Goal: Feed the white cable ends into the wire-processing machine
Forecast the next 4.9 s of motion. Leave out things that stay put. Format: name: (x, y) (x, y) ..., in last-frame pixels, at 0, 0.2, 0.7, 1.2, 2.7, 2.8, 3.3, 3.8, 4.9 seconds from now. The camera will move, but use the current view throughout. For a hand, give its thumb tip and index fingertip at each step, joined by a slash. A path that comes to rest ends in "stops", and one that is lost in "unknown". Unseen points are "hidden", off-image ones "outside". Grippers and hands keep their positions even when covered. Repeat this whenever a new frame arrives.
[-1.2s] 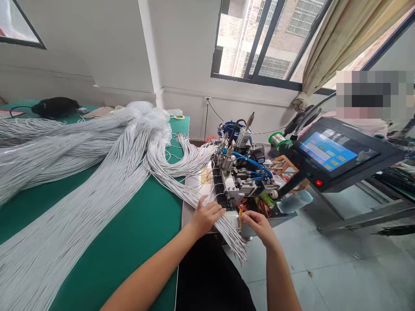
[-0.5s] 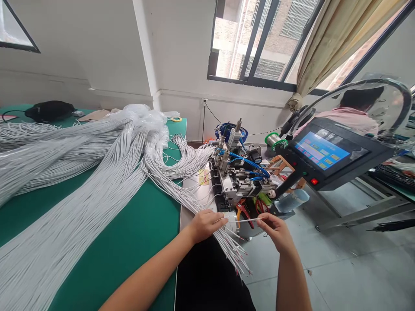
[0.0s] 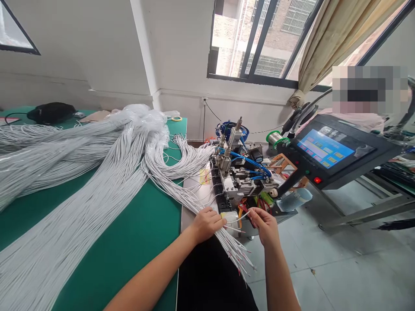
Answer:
thin white cable: (237, 219) (233, 216) (228, 211) (227, 207) (218, 197) (218, 197) hidden hidden hidden
thin white cable: hidden hidden hidden hidden hidden hidden (229, 228) (231, 206) (226, 205)
left hand: (227, 223)/(225, 221) (223, 217)/(220, 219) (220, 214)/(216, 217) (216, 218)/(223, 207) (214, 215)/(218, 205) (214, 213)/(218, 205) (213, 212)/(222, 209) (217, 214)/(225, 209) (214, 213)/(221, 206)
right hand: (251, 211)/(248, 210) (250, 209)/(246, 208) (243, 205)/(240, 204) (237, 205)/(236, 206) (236, 205)/(238, 211) (240, 208)/(241, 213) (240, 236)/(241, 240) (237, 201)/(237, 205) (233, 203)/(237, 209)

